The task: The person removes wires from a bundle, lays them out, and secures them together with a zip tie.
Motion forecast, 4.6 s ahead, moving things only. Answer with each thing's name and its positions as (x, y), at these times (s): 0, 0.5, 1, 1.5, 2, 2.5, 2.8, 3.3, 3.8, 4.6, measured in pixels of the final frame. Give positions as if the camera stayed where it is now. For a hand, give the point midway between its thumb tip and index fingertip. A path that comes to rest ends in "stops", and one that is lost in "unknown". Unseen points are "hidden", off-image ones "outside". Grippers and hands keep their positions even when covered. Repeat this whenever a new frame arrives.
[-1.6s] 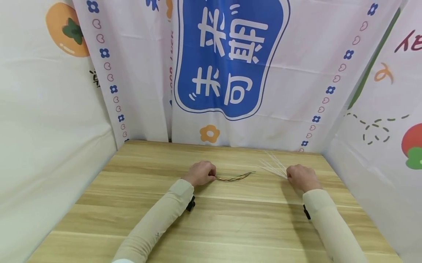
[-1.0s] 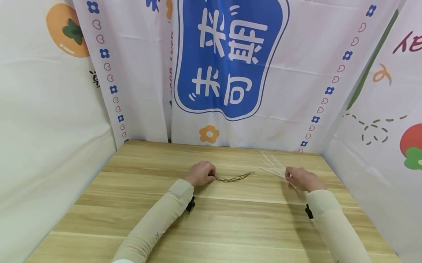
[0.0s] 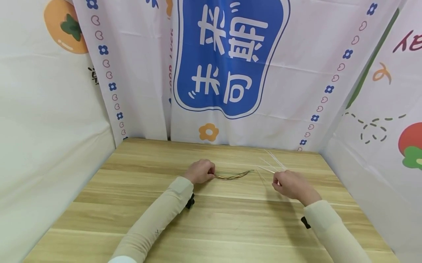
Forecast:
white zip tie: (269, 186) (261, 191) (250, 202) (236, 205) (226, 200) (225, 197) (223, 190) (220, 182) (218, 178) (218, 174)
left hand: (208, 176) (208, 176) (208, 176) (208, 178) (208, 179) (208, 179) (208, 179) (209, 179) (204, 171) (211, 163)
right hand: (269, 185) (262, 194) (252, 204) (239, 209) (231, 204) (229, 199) (225, 196) (221, 188) stops

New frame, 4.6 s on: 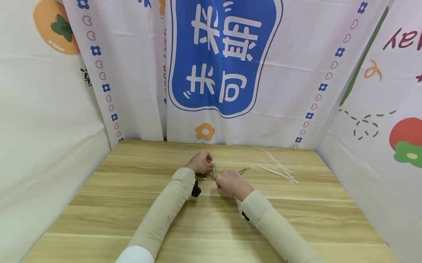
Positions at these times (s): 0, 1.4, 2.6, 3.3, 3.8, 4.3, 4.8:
right hand: (216, 187) (209, 169) (210, 165) stops

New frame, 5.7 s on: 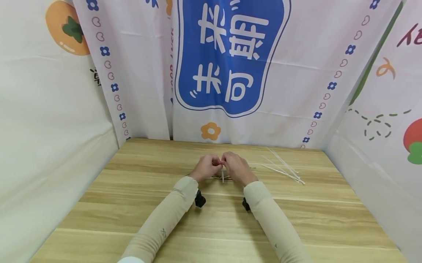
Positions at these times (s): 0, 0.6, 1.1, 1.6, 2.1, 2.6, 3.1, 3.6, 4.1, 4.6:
white zip tie: (223, 173) (222, 173) (221, 171) (222, 167) (223, 166) (223, 161) (224, 161) (225, 162) (220, 159) (221, 166)
left hand: (216, 166) (217, 166) (215, 169) (216, 171) (217, 173) (214, 177) (214, 180) (216, 184) (216, 178) (215, 175)
right hand: (217, 162) (216, 163) (215, 159) (216, 158) (215, 168) (215, 163) (217, 163) (218, 162) (219, 170) (215, 174)

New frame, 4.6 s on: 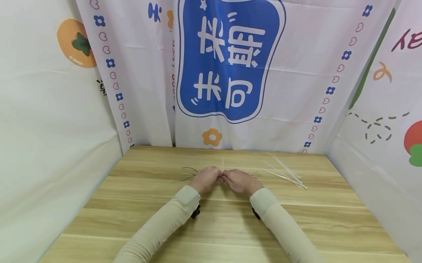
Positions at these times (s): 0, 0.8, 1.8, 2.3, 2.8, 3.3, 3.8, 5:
bundle of thin colored wires: (222, 178) (220, 178) (219, 178) (219, 179) (220, 181) (220, 182) (219, 183) (223, 187)
white zip tie: (222, 170) (219, 173) (217, 174) (217, 174) (217, 175) (216, 176) (215, 175) (218, 168)
left hand: (216, 180) (210, 181) (208, 182) (206, 182) (208, 185) (208, 186) (209, 187) (211, 184)
right hand: (217, 179) (219, 181) (220, 183) (220, 183) (221, 185) (221, 186) (222, 187) (225, 189)

